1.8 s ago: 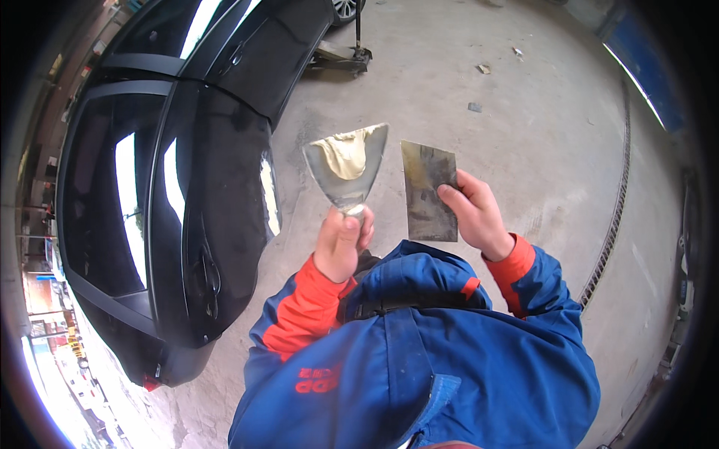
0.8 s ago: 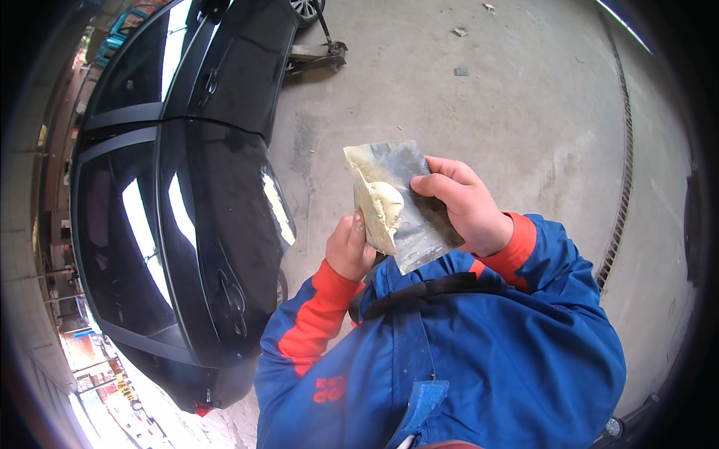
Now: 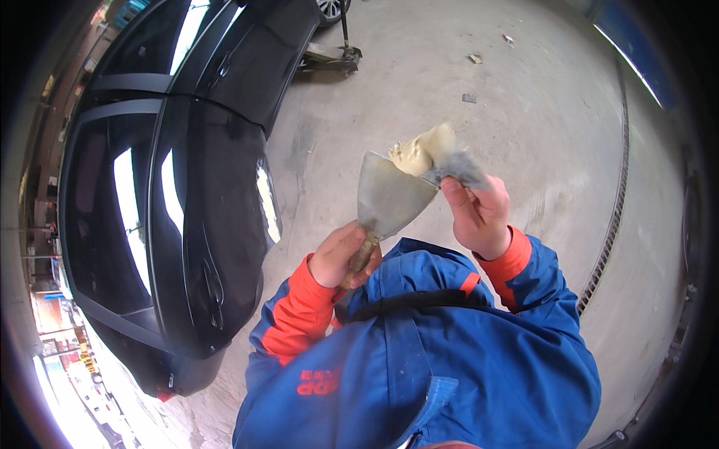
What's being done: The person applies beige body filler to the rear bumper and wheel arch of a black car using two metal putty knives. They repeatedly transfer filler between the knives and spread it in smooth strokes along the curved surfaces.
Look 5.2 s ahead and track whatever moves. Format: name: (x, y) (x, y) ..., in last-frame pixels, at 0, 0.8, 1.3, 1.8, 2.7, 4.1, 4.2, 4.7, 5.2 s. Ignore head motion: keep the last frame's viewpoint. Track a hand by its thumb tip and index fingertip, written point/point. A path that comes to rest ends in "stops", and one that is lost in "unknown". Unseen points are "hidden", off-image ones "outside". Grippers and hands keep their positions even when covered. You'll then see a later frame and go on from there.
triangular metal putty knife with handle: (388, 202) (362, 205) (335, 194) (261, 236) (201, 224) (208, 203) stops
rectangular metal filler spreader: (445, 159) (433, 158) (366, 190) (343, 188) (271, 174) (259, 183) (258, 184) (265, 193) (275, 203)
left hand: (355, 226)/(378, 239) (331, 229)/(361, 233) (327, 225)/(352, 241) (250, 259)/(285, 275) (198, 231)/(215, 226) (209, 206)/(228, 205) (206, 206)/(224, 204) (208, 214)/(225, 209) (207, 212)/(225, 209)
right hand: (444, 186)/(437, 164) (439, 189)/(434, 181) (395, 217)/(367, 192) (353, 187)/(345, 188) (274, 177)/(274, 175) (259, 193)/(258, 185) (261, 194)/(259, 185) (267, 201)/(267, 194) (277, 209)/(278, 203)

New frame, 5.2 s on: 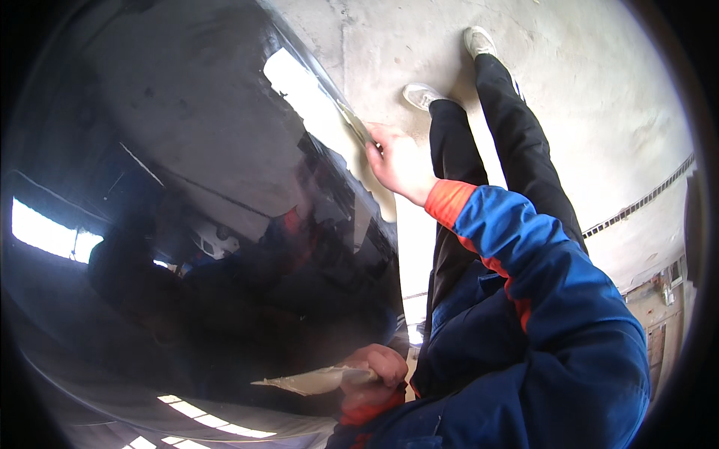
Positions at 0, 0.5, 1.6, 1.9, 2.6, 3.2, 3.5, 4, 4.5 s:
triangular metal putty knife with handle: (312, 382) (316, 389) (322, 398) (323, 401) (324, 402) (327, 401) (328, 399) (413, 345) (488, 360)
rectangular metal filler spreader: (356, 128) (341, 168) (383, 174) (373, 193) (388, 198) (399, 208) (393, 226) (502, 209) outside
left hand: (343, 406)/(355, 363) (349, 411)/(363, 370) (357, 415)/(362, 372) (358, 418)/(365, 375) (359, 419)/(373, 376) (374, 411)/(375, 378) (362, 417)/(376, 374) (410, 371)/(434, 356) (486, 395)/(502, 386)
right hand: (373, 146)/(362, 122) (358, 197)/(340, 169) (398, 193)/(389, 170) (384, 218)/(375, 193) (400, 223)/(392, 203) (412, 223)/(404, 207) (405, 249)/(395, 228) (519, 252)/(509, 248) (601, 425)/outside

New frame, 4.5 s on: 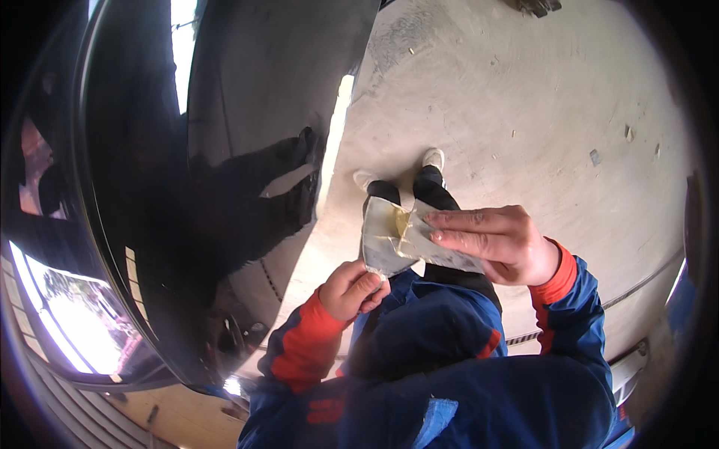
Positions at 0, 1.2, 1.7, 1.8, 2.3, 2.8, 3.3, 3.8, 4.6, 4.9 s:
triangular metal putty knife with handle: (383, 241) (380, 244) (354, 222) (354, 222) (354, 224) (358, 220) (354, 231) (351, 229) stops
rectangular metal filler spreader: (438, 238) (364, 206) (335, 217) (331, 222) (330, 210) (354, 210) (363, 210) (341, 189) (362, 209) (347, 164)
left hand: (375, 273)/(382, 286) (386, 264)/(386, 256) (362, 245)/(365, 239) (363, 244)/(365, 239) (363, 245)/(365, 239) (368, 242)/(369, 238) (366, 250)/(367, 242) (360, 250)/(364, 237) (355, 245)/(363, 232) (354, 245)/(362, 233)
right hand: (468, 243)/(434, 234) (370, 205)/(361, 205) (342, 215)/(336, 221) (339, 220)/(334, 226) (338, 207)/(331, 214) (362, 209)/(356, 211) (375, 204)/(367, 209) (353, 185)/(341, 196) (373, 202)/(360, 209) (356, 164)/(347, 172)

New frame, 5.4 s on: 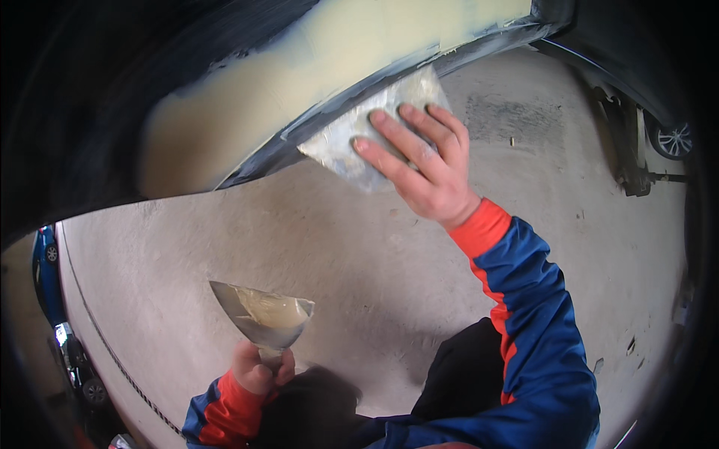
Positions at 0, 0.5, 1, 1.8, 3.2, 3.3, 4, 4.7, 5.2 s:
triangular metal putty knife with handle: (266, 317) (267, 337) (289, 372) (292, 363) (397, 220) (402, 218) (312, 321) (307, 369) (376, 364)
rectangular metal filler spreader: (374, 129) (459, 131) (440, 82) (490, 69) (572, 215) (568, 221) (500, 77) (494, 65) (572, 153)
left hand: (256, 372)/(288, 347) (268, 401)/(297, 358) (304, 435)/(319, 385) outside/(370, 394) (407, 314)/(427, 311) (412, 311)/(429, 307) outside/(348, 347) outside/(354, 380) outside/(417, 394)
right hand: (389, 153)/(359, 140) (468, 151)/(457, 134) (444, 108)/(427, 90) (492, 95)/(483, 73) (566, 234)/(580, 188) (568, 250)/(583, 207) (506, 106)/(498, 80) (495, 81)/(487, 60) (553, 186)/(562, 139)

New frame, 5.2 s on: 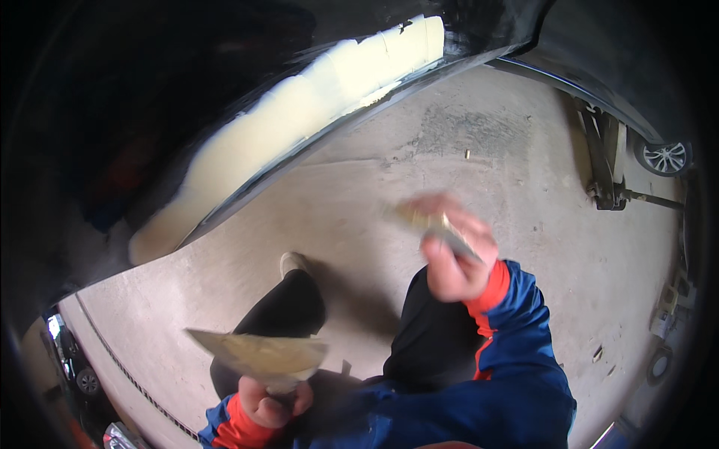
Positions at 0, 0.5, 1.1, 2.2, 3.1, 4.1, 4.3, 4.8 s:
triangular metal putty knife with handle: (265, 358) (238, 343) (236, 351) (242, 338) (311, 320) (323, 319) (323, 318) (324, 308)
rectangular metal filler spreader: (433, 228) (402, 141) (391, 130) (433, 48) (414, 311) (227, 212) (234, 202) (423, 288)
left hand: (261, 410)/(303, 382) (244, 416)/(278, 339) (244, 415)/(276, 351) (245, 405)/(273, 351) (296, 385)/(317, 376) (325, 405)/(338, 368) (322, 404)/(335, 370) (316, 387)/(337, 358)
right hand: (412, 253)/(407, 224) (411, 170)/(384, 151) (403, 151)/(377, 140) (447, 70)/(423, 47) (395, 324)/(371, 305) (237, 238)/(213, 237) (245, 226)/(220, 226) (395, 271)/(376, 260)

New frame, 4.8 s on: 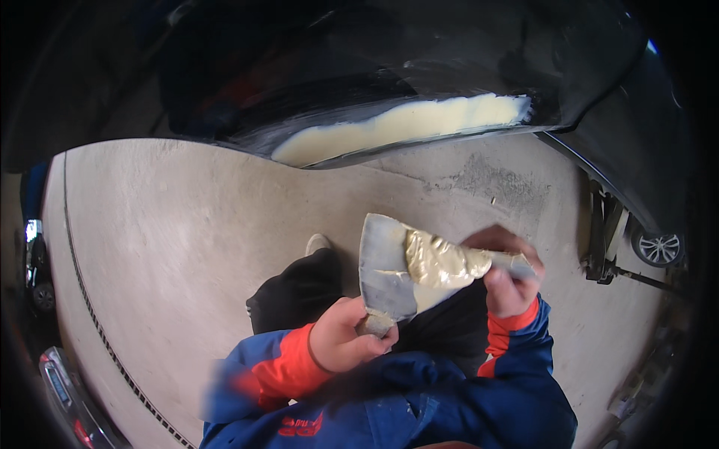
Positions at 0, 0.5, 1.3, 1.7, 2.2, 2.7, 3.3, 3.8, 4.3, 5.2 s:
triangular metal putty knife with handle: (407, 272) (394, 298) (398, 294) (426, 282) (390, 291) (377, 300) (370, 305) (374, 298) (395, 303) (348, 306)
rectangular metal filler spreader: (506, 264) (357, 207) (404, 197) (459, 215) (525, 151) (505, 116) (491, 125) (480, 144) (505, 300) (458, 122)
left hand: (381, 354)/(395, 330) (371, 385)/(393, 347) (376, 367)/(391, 343) (391, 345)/(402, 340) (371, 351)/(388, 335) (363, 355)/(381, 344) (357, 361)/(387, 330) (371, 355)/(370, 361) (374, 354)/(397, 325) (331, 366)/(368, 320)
right hand: (483, 248)/(473, 234) (387, 212)/(375, 198) (411, 221)/(411, 201) (469, 220)/(472, 205) (524, 167)/(527, 146) (508, 135)/(495, 116) (491, 144)/(480, 125) (480, 162)/(469, 146) (496, 309)/(486, 298) (457, 143)/(443, 125)

